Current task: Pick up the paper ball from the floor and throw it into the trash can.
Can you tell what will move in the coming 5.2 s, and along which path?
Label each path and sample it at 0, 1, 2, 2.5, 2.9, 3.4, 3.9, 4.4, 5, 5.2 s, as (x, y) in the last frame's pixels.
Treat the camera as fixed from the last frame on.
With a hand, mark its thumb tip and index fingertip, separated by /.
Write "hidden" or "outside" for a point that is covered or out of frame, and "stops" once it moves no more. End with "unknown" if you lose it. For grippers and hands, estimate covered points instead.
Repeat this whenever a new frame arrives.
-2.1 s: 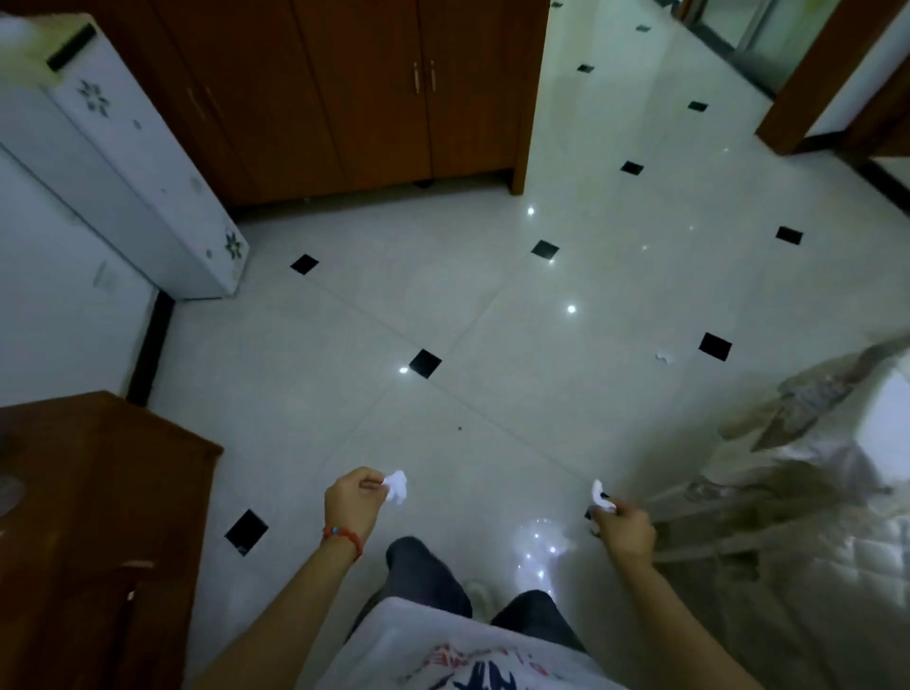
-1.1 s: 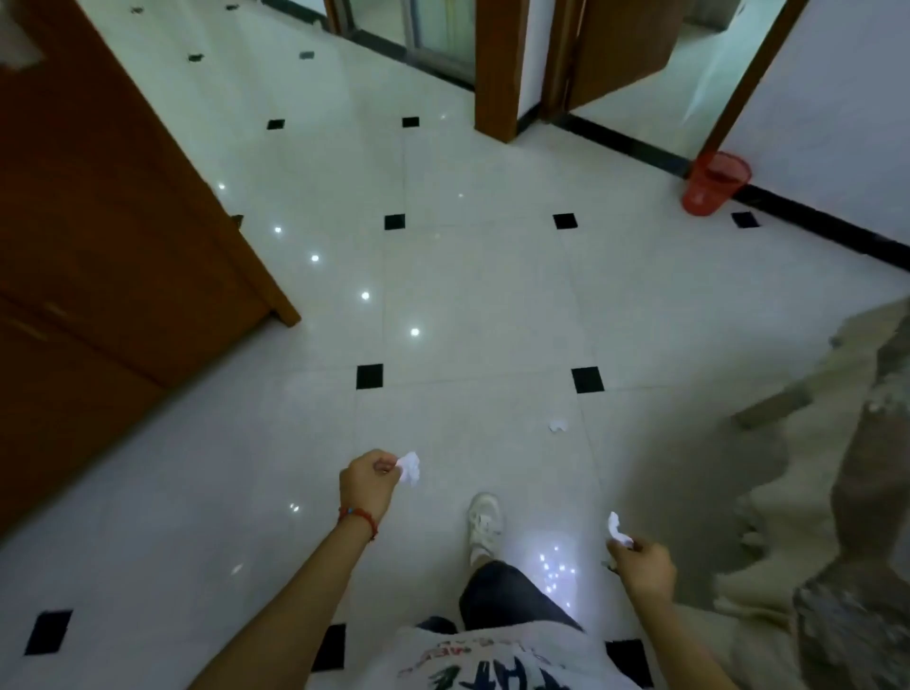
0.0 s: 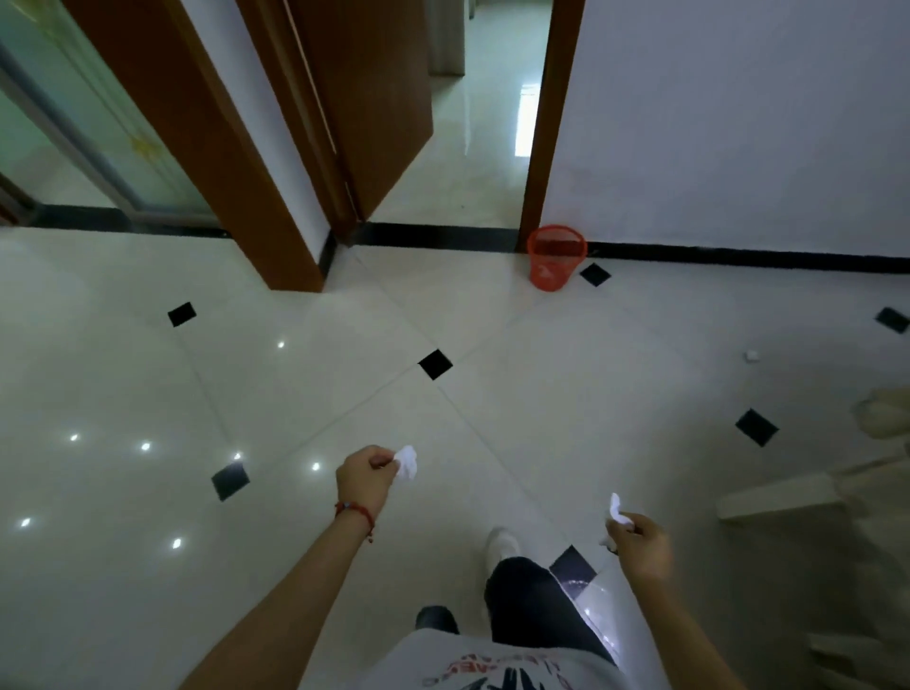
crumpled white paper ball: (405, 461) (456, 271) (528, 272) (547, 266) (547, 266) (547, 266) (547, 266) hidden hidden hidden
twisted white paper wad: (617, 512) (616, 259) (607, 281) (587, 291) (564, 266) (556, 272) (556, 272) hidden hidden hidden
left hand: (396, 467)/(399, 473) (475, 176)/(475, 177) (561, 175)/(558, 179) (558, 186)/(553, 191) (526, 191)/(522, 196) (559, 163)/(556, 168) (634, 158)/(630, 165) (728, 170)/(725, 175) (817, 207)/(812, 211) (816, 242)/(807, 246)
right hand: (613, 499)/(614, 548) (611, 170)/(604, 185) (621, 187)/(613, 196) (604, 203)/(598, 209) (573, 196)/(575, 203) (627, 193)/(631, 203) (683, 241)/(677, 255) (804, 254)/(787, 266) (834, 275)/(823, 283) (809, 300)/(802, 307)

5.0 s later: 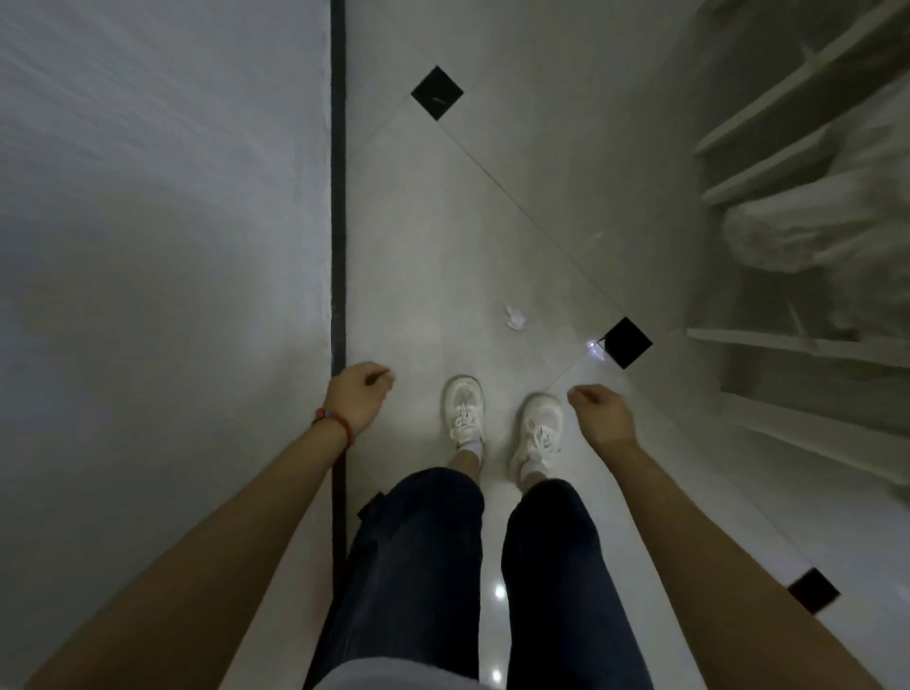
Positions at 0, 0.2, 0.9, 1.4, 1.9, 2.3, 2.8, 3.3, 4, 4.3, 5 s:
crumpled white paper ball: (515, 319) (515, 319) (510, 324) (514, 337) (596, 344) (766, 541) outside outside outside outside outside
left hand: (390, 375)/(398, 382) (430, 329)/(431, 336) (440, 377)/(442, 380) (464, 337)/(467, 339) (474, 338)/(478, 340) (537, 408)/(541, 407) outside outside outside outside outside
right hand: (571, 391)/(569, 391) (548, 360)/(548, 360) (515, 331)/(510, 317) (515, 339)/(517, 336) (591, 352)/(593, 358) (749, 549)/(735, 555) outside outside outside outside outside

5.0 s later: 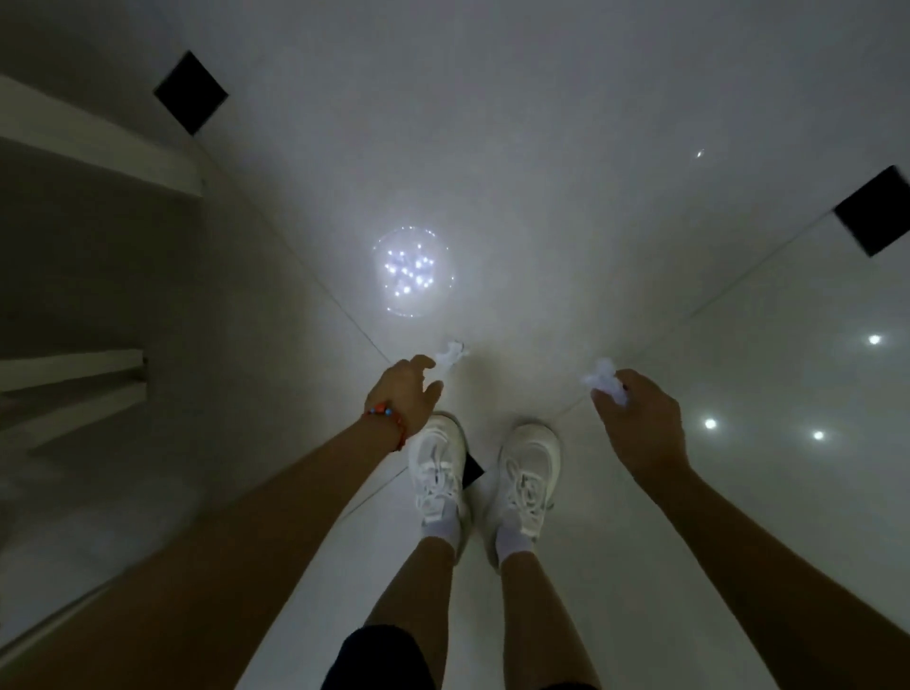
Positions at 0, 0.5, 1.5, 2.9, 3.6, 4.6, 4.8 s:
crumpled white paper ball: (607, 380) (558, 388) (843, 606) hidden hidden outside outside
crumpled white paper ball: (451, 354) (461, 363) (20, 464) hidden hidden outside outside
left hand: (438, 380)/(428, 362) (454, 361)/(455, 354) outside unknown
right hand: (597, 385)/(595, 397) (548, 389)/(551, 400) (742, 607)/(752, 671) unknown

